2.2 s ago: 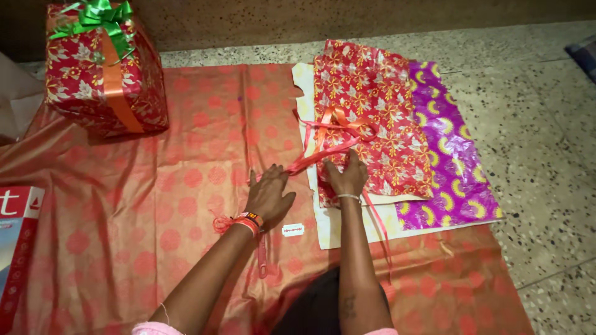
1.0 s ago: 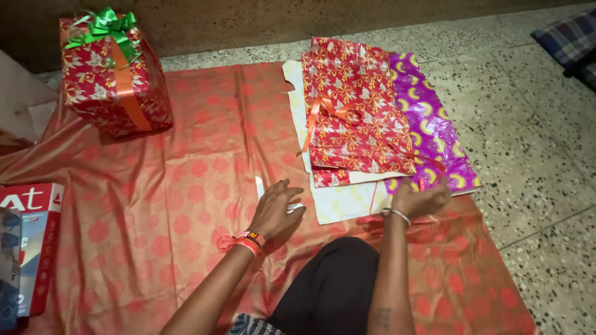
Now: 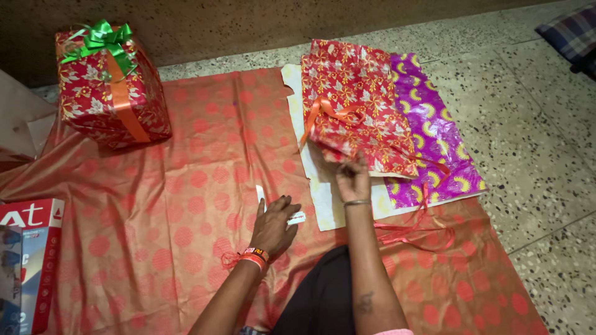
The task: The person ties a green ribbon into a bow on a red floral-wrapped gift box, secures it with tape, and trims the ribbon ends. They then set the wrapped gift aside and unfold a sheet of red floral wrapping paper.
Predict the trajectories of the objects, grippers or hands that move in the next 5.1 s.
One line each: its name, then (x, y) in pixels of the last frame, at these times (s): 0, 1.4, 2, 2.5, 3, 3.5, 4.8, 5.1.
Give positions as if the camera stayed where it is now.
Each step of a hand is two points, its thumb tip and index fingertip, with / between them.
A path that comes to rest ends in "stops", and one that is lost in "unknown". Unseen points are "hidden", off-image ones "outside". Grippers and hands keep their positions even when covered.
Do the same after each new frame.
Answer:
red floral wrapping paper: (358, 107) (253, 185) (247, 191) (233, 197) (223, 200) (218, 206) (281, 190) (283, 196)
orange ribbon: (324, 110) (245, 158) (368, 149) (382, 191) stops
left hand: (294, 227)/(298, 208) (210, 237)/(208, 215) (198, 248)/(196, 227) (185, 266)/(180, 249) (184, 265)/(177, 249) (188, 289)/(180, 249) (186, 268)/(185, 249) (186, 270)/(186, 250)
right hand: (350, 161)/(360, 148) (228, 194)/(226, 159) (371, 156)/(371, 146) (302, 208)/(322, 183) (271, 230)/(290, 194) (217, 293)/(222, 238) (363, 196)/(356, 184) (374, 202)/(364, 195)

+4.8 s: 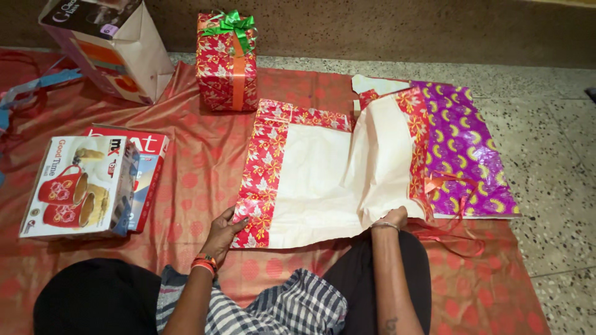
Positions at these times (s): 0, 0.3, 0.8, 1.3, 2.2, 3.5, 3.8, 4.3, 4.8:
red floral wrapping paper: (337, 174) (338, 179) (323, 184) (279, 197) (280, 180) (283, 190) (278, 193) (262, 175) (299, 189)
left hand: (247, 218)/(246, 205) (248, 219)/(247, 205) (240, 223)/(238, 201) (204, 252)/(197, 226) (192, 208)/(186, 197) (180, 210)/(170, 197) (201, 195)/(189, 173) (248, 211)/(211, 182) (257, 203)/(256, 164)
right hand: (399, 201)/(393, 190) (409, 206)/(399, 201) (399, 194)/(391, 187) (356, 196)/(346, 201) (367, 202)/(370, 197) (404, 224)/(411, 213) (362, 205)/(383, 181) (285, 234)/(281, 204) (384, 196)/(365, 188)

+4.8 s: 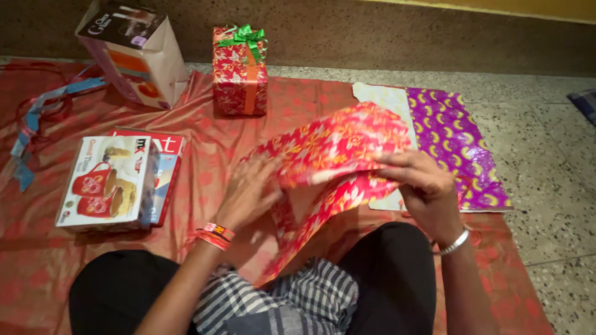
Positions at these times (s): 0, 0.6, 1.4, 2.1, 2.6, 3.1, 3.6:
red floral wrapping paper: (321, 172) (349, 165) (339, 161) (282, 160) (280, 162) (278, 165) (271, 162)
left hand: (278, 191)/(278, 155) (276, 205)/(262, 165) (270, 169)/(274, 154) (174, 203)/(176, 209) (194, 240)/(181, 241) (188, 217)/(178, 223) (183, 210)/(173, 211)
right hand: (396, 177)/(381, 168) (388, 186)/(404, 185) (346, 217)/(381, 197) (377, 199)/(379, 182) (378, 191)/(378, 175) (383, 190)/(380, 176) (365, 192)/(371, 175)

